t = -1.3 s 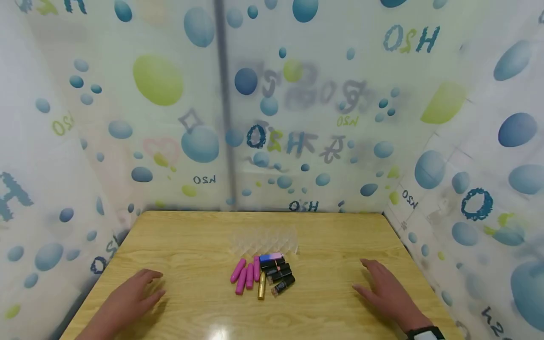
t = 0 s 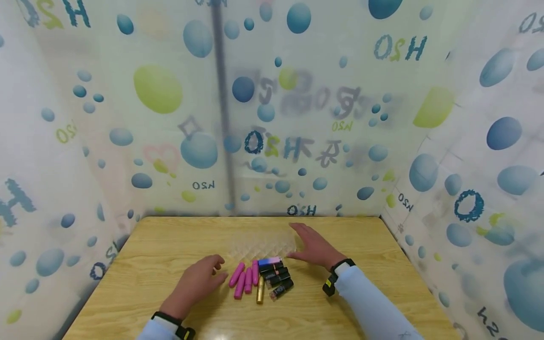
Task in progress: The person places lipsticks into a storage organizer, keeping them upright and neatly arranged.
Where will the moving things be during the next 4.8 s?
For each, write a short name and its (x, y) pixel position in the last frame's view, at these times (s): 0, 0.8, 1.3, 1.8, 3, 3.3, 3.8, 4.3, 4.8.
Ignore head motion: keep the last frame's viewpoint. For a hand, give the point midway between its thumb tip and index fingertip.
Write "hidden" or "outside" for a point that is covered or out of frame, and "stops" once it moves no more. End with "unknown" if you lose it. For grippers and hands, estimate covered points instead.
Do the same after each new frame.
pink lipstick: (237, 275) (237, 275) (238, 274) (238, 273) (224, 244) (228, 229) (236, 228) (238, 234) (237, 236)
left hand: (220, 270) (224, 271) (229, 274) (229, 277) (217, 245) (221, 229) (232, 227) (236, 232) (235, 235)

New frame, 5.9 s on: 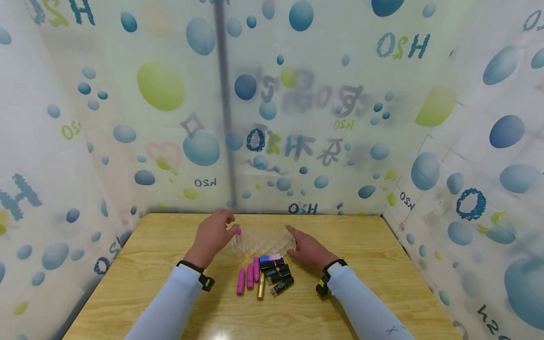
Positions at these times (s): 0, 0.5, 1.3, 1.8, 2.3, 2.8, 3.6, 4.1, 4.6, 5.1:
pink lipstick: (241, 281) (241, 281) (242, 284) (235, 278) (229, 250) (229, 228) (233, 235) stops
left hand: (231, 226) (233, 262) (237, 274) (235, 266) (226, 239) (224, 220) (231, 233) (230, 235) (231, 230) (245, 258)

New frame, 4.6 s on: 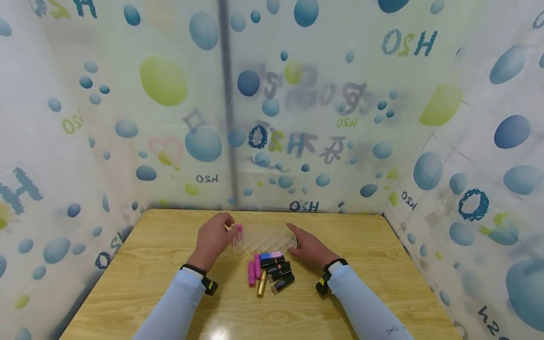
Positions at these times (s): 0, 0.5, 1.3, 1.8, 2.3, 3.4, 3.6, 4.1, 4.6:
pink lipstick: (252, 274) (252, 274) (253, 273) (251, 268) hidden (242, 227) (243, 226) (245, 228) (245, 232)
left hand: (232, 227) (246, 255) (250, 265) (247, 266) (247, 264) (239, 223) (239, 221) (241, 222) (242, 230)

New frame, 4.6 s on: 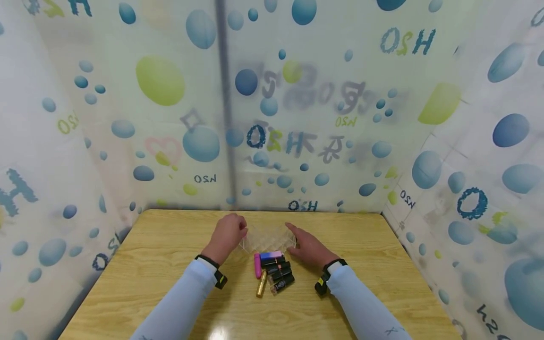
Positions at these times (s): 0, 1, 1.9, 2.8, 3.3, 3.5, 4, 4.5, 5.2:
pink lipstick: (258, 265) (258, 265) (258, 265) (258, 264) (256, 262) (254, 259) (239, 235) (233, 224) (236, 229)
gold lipstick: (262, 283) (262, 283) (262, 283) (259, 284) (255, 281) (253, 278) (245, 275) stops
left hand: (241, 230) (242, 232) (250, 257) (252, 272) (250, 265) (249, 263) (238, 242) (231, 229) (233, 237)

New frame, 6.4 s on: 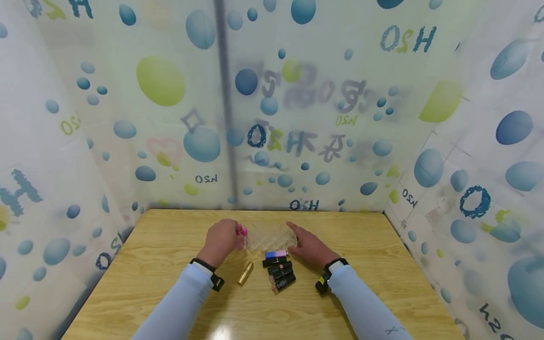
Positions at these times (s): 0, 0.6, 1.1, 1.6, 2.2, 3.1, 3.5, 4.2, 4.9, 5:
gold lipstick: (246, 274) (246, 274) (246, 274) (246, 274) (245, 272) (247, 234) (249, 220) (251, 227) stops
left hand: (235, 240) (240, 235) (248, 257) (245, 267) (245, 267) (245, 226) (245, 215) (248, 223) (248, 230) (249, 230)

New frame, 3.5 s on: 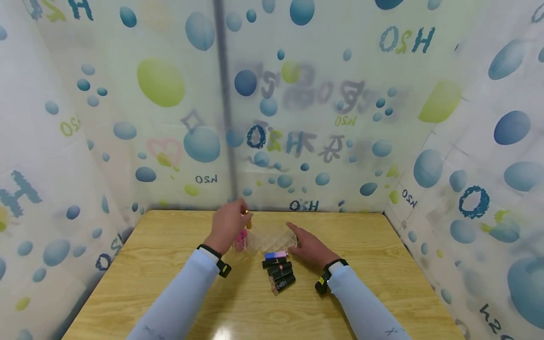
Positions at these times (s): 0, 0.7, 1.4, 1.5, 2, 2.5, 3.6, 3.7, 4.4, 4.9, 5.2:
gold lipstick: (248, 221) (250, 228) (251, 232) (251, 232) (251, 233) (251, 233) (251, 233) (251, 233) (251, 233) hidden hidden
black lipstick with rose-gold end: (284, 283) (284, 283) (284, 283) (284, 283) (284, 283) (284, 283) (285, 288) (285, 287) (265, 265) (255, 229) (255, 225)
left hand: (244, 215) (248, 223) (248, 230) (248, 230) (256, 232) (272, 277) (270, 291) (271, 289) (263, 261) (254, 223) (252, 219)

